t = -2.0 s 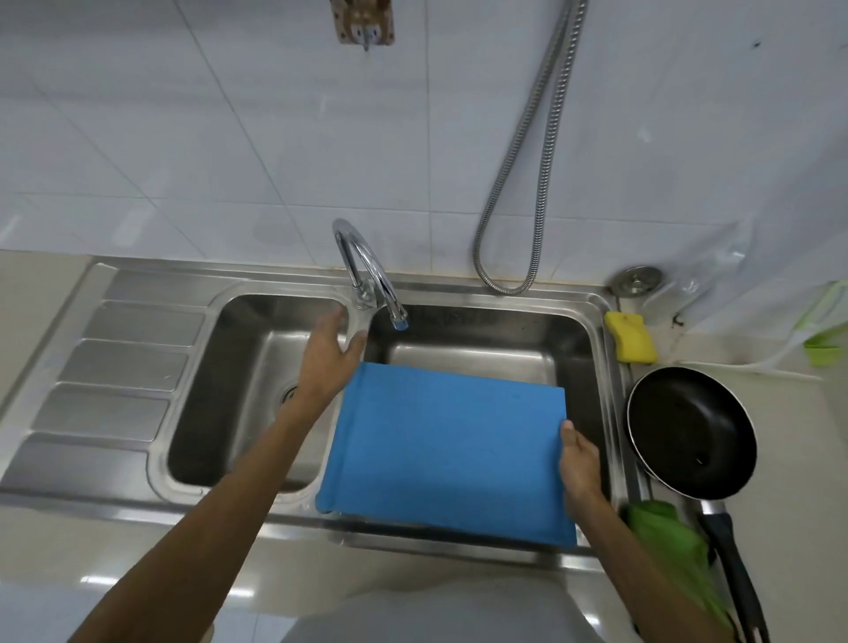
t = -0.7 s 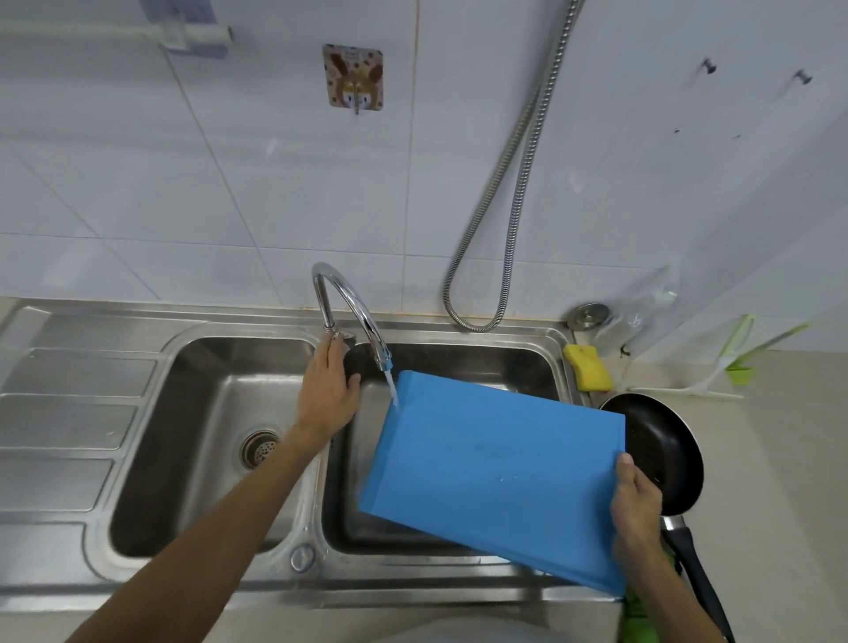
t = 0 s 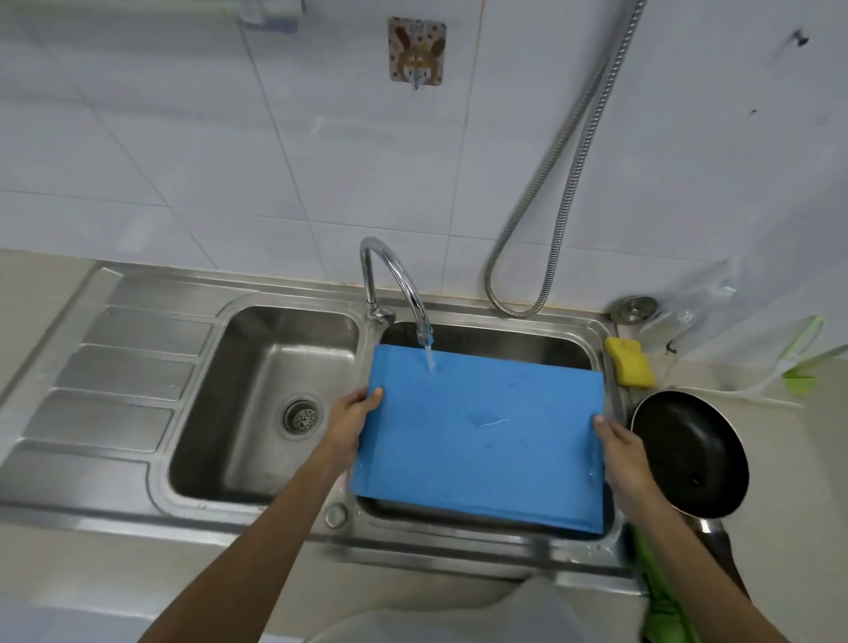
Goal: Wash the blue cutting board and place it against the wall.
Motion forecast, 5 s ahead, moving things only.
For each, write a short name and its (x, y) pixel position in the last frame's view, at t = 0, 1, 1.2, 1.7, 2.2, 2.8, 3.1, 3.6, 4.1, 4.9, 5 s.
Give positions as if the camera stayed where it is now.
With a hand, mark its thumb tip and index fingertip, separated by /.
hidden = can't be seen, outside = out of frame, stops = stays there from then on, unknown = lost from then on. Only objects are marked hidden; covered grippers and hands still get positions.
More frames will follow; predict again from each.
blue cutting board: (482, 436) (371, 412) (427, 414) (478, 423) (393, 412) (265, 398) (339, 412) (485, 421) (535, 409) (374, 389) (363, 386)
left hand: (384, 391)/(389, 397) (281, 375)/(283, 378) (335, 380)/(339, 383) (352, 409)/(378, 382) (274, 417)/(279, 394) (133, 413)/(138, 434) (225, 411)/(218, 434) (379, 413)/(378, 433) (418, 384)/(429, 388) (279, 364)/(286, 355) (263, 363)/(269, 355)
right hand: (593, 419)/(580, 424) (482, 417)/(472, 416) (537, 416)/(534, 406) (596, 434)/(580, 415) (499, 445)/(493, 423) (384, 404)/(375, 394) (447, 415)/(442, 401) (604, 415)/(603, 399) (653, 436)/(655, 412) (472, 438)/(466, 422) (461, 435)/(455, 422)

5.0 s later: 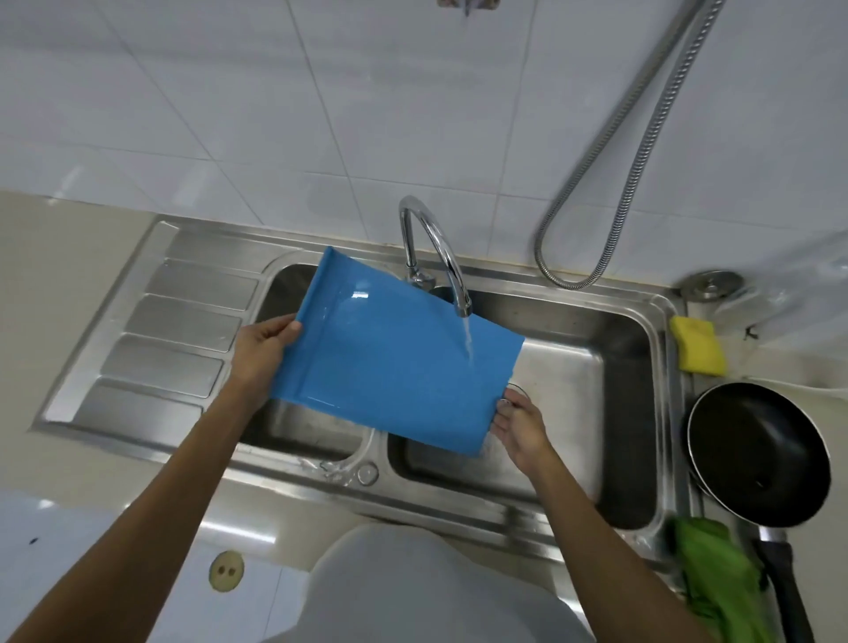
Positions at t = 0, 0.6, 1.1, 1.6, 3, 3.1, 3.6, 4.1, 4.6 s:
blue cutting board: (398, 353) (501, 410) (560, 416) (561, 422) (457, 408) (456, 413) (403, 415) (339, 390) (299, 374)
green cloth with black trim: (719, 578) (719, 578) (719, 578) (719, 578) outside (765, 640) (724, 626) (403, 527) (285, 425)
left hand: (299, 325)/(305, 317) (386, 379)/(392, 383) (426, 339)/(432, 343) (422, 272)/(427, 279) (363, 355)/(376, 376) (359, 365)/(371, 387) (292, 375)/(302, 394) (246, 340)/(266, 361) (208, 328)/(237, 349)
right hand: (496, 410)/(490, 395) (622, 409)/(603, 413) (693, 419)/(677, 421) (694, 432)/(675, 437) (670, 560)/(681, 543) (690, 595)/(706, 575) (683, 605)/(710, 572) (495, 506)/(521, 487) (411, 416)/(429, 394)

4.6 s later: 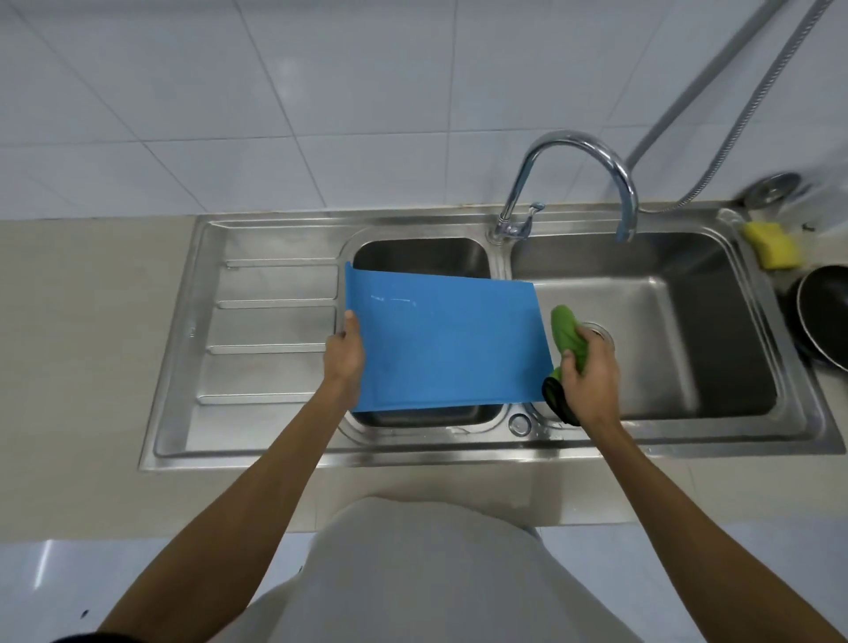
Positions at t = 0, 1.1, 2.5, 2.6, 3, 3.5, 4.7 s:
blue cutting board: (448, 339) (470, 311) (456, 326) (450, 325) (462, 321) (467, 312) (454, 315)
green cloth with black trim: (567, 358) (417, 305) (442, 268) (497, 279) (407, 291) (413, 306) (539, 327)
left hand: (350, 311)/(369, 330) (382, 285)/(420, 299) (369, 294)/(391, 308) (364, 293)/(384, 312) (369, 294)/(385, 305) (374, 295)/(397, 303) (370, 295)/(384, 307)
right hand: (570, 354)/(580, 331) (403, 341)/(408, 304) (433, 278)/(443, 256) (490, 284)/(500, 267) (408, 324)/(398, 288) (414, 348)/(405, 309) (528, 334)/(548, 311)

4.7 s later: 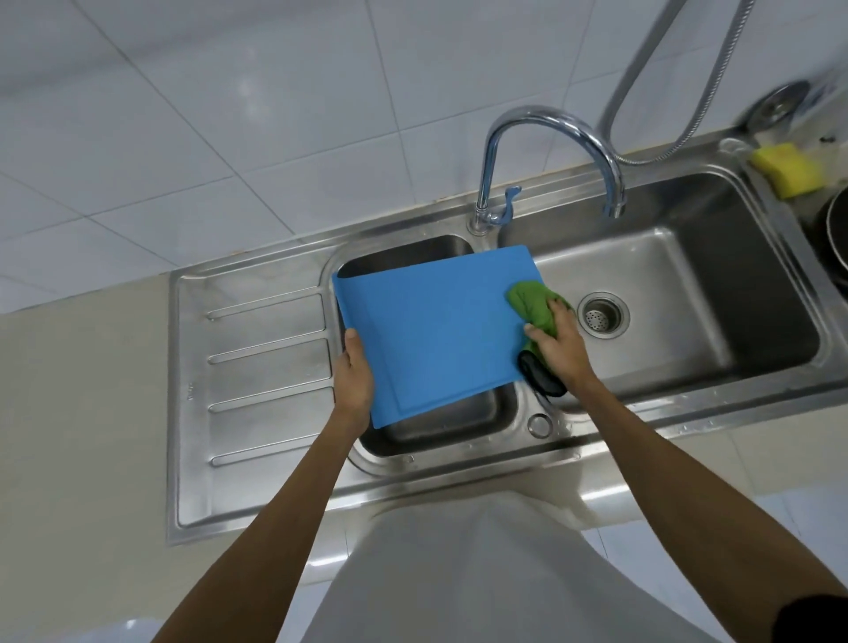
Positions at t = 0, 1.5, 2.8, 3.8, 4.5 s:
blue cutting board: (447, 329) (424, 370) (424, 336) (428, 365) (429, 360)
green cloth with black trim: (538, 329) (511, 314) (552, 356) (587, 315) (499, 306)
left hand: (352, 329)/(372, 334) (314, 367)/(340, 391) (268, 352)/(295, 341) (337, 342)/(345, 338) (341, 340)/(344, 335)
right hand: (531, 329)/(548, 299) (514, 312)/(520, 280) (540, 317)/(527, 309) (575, 298)/(582, 264) (485, 278)/(489, 252)

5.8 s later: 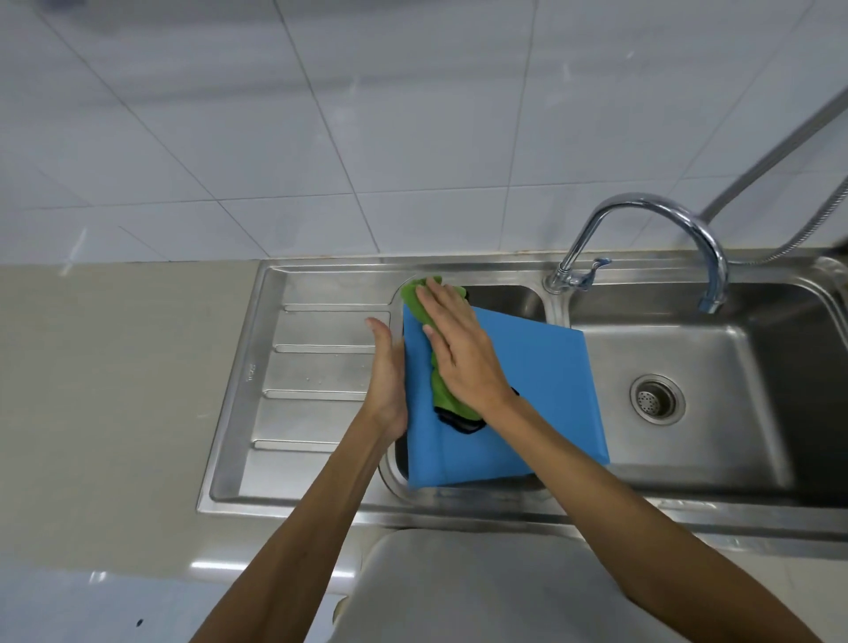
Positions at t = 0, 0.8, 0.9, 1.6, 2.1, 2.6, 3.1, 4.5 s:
blue cutting board: (504, 391) (504, 378) (503, 377) (526, 367) (518, 364) (503, 359) (498, 397) (478, 385)
green cloth with black trim: (444, 355) (502, 403) (546, 401) (558, 403) (455, 393) (473, 438) (445, 375) (578, 420)
left hand: (376, 311)/(433, 313) (417, 321)/(436, 327) (417, 318)/(435, 324) (464, 374)/(476, 371) (377, 343)/(459, 348) (365, 336)/(447, 345) (416, 377)/(419, 406) (400, 369)/(401, 396)
right hand: (434, 324)/(426, 288) (503, 404)/(511, 361) (547, 401)/(563, 364) (559, 401)/(578, 363) (469, 407)/(443, 367) (496, 446)/(456, 424) (454, 381)/(444, 336) (577, 439)/(593, 399)

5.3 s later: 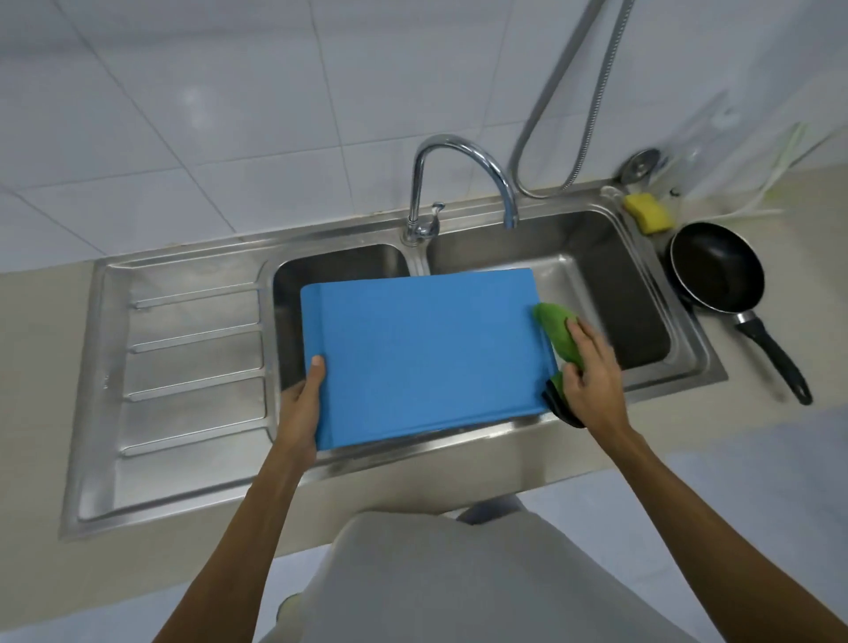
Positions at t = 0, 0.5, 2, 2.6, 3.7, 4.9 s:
blue cutting board: (427, 355) (569, 366) outside outside outside outside
green cloth with black trim: (562, 355) (731, 365) (756, 375) (756, 375) hidden hidden
left hand: (322, 359)/(339, 374) (480, 372)/(489, 387) outside outside outside outside
right hand: (573, 365)/(574, 323) (745, 378)/(743, 340) outside outside outside outside

